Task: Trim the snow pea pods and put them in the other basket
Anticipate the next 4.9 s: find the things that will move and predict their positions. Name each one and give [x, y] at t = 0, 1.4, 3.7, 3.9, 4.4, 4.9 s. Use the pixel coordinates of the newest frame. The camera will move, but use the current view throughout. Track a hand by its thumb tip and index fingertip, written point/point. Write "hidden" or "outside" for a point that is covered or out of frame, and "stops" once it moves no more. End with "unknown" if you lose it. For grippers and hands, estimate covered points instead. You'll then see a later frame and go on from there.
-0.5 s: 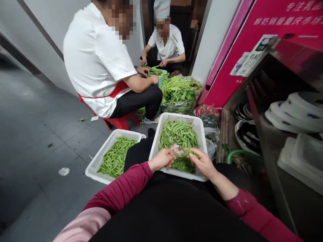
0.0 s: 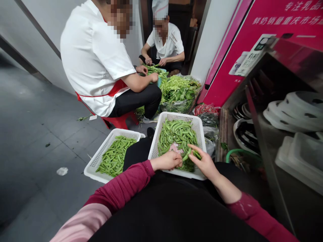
handful of green snow pea pods: [191, 154] [186, 151] [195, 128] [193, 145] [192, 155] [193, 154]
left hand: [181, 163]/[181, 168] [178, 153]/[179, 156] unknown
right hand: [190, 156]/[187, 147] [185, 151]/[181, 150] [190, 130]/[192, 131] [188, 147]/[188, 147] [186, 155]/[187, 154] [189, 152]/[189, 149]

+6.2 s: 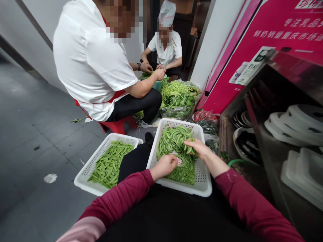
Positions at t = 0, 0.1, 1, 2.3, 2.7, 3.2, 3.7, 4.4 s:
handful of green snow pea pods: [190, 146] [190, 155] [190, 174] [205, 151] [191, 144] [191, 170] [213, 170] [190, 173]
left hand: [177, 162]/[178, 166] [181, 161]/[181, 165] [184, 184]/[181, 189] [177, 170]/[176, 173] [177, 162]/[176, 166] [183, 164]/[183, 169] [174, 174]/[177, 168] [183, 166]/[180, 171]
right hand: [184, 142]/[186, 143] [185, 148]/[186, 151] [181, 172]/[182, 173] [202, 144]/[202, 148] [189, 144]/[188, 143] [189, 165]/[186, 164] [203, 165]/[203, 165] [182, 171]/[185, 172]

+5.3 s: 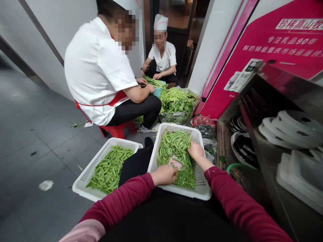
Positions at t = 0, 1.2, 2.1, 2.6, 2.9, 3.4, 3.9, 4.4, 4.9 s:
handful of green snow pea pods: [191, 152] [194, 171] [188, 171] [183, 159] [178, 165] [188, 174] [190, 177] [205, 171] [199, 173]
left hand: [174, 176]/[175, 177] [175, 170]/[177, 174] [181, 172]/[179, 177] [173, 178]/[172, 176] [173, 182]/[172, 183] [178, 174]/[178, 177] [182, 177]/[182, 182] [172, 178]/[171, 176] [180, 183]/[176, 187]
right hand: [191, 147]/[191, 145] [190, 174]/[187, 169] [181, 175]/[181, 174] [184, 159]/[183, 158] [180, 163]/[180, 165] [185, 174]/[186, 170] [187, 177]/[187, 173] [193, 170]/[197, 162] [189, 175]/[190, 170]

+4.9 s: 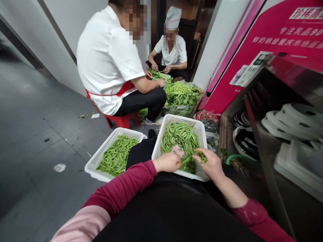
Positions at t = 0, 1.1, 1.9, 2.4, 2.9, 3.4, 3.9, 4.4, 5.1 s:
handful of green snow pea pods: [201, 156] [130, 142] hidden hidden hidden hidden hidden hidden hidden
handful of green snow pea pods: hidden hidden hidden hidden [173, 155] [181, 149] [183, 154] [196, 148] [190, 162]
left hand: [183, 164]/[179, 168] [174, 169]/[174, 170] [168, 155]/[167, 156] [171, 151]/[171, 150] [171, 154]/[170, 154] [179, 148]/[178, 152] [179, 154]/[181, 156] [175, 160]/[174, 162] [181, 165]/[180, 167]
right hand: [192, 157]/[193, 154] [122, 136]/[122, 139] [177, 149]/[177, 148] [171, 148]/[173, 150] [171, 151]/[173, 151] [181, 152]/[181, 150] [182, 157]/[182, 154] [196, 148]/[197, 146] [191, 164]/[189, 162]

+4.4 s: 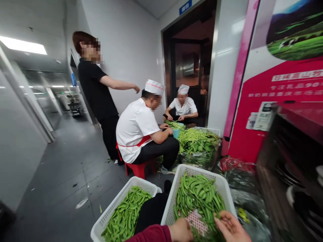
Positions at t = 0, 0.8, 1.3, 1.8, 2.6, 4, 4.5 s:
handful of green snow pea pods: [218, 217] outside [202, 222] [221, 213] [220, 220] [205, 230] [204, 232]
left hand: [196, 237]/[194, 238] outside [199, 219]/[199, 229] [195, 236]/[196, 241] [190, 236]/outside [197, 232]/[198, 234] [192, 223]/[193, 227]
right hand: [218, 217]/[220, 214] outside [202, 222]/[201, 226] [219, 205]/[219, 208] [219, 209]/[216, 210] [202, 216]/[208, 225] [198, 224]/[204, 230]

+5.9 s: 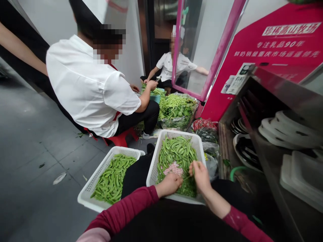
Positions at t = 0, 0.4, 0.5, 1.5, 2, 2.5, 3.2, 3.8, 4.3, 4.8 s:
handful of green snow pea pods: [193, 171] [184, 163] [186, 163] hidden hidden [189, 191] [184, 167] [186, 181] [184, 185] [198, 170]
left hand: [182, 179]/[179, 187] [174, 186]/[179, 182] [174, 178]/[176, 181] [172, 174]/[173, 176] [182, 195]/[178, 192] [187, 192]/[179, 197] [174, 183]/[172, 186] [179, 175]/[179, 181] [178, 180]/[173, 183] [177, 189]/[179, 175]
right hand: [196, 160]/[194, 165] [184, 161]/[185, 160] [184, 163]/[185, 163] unknown

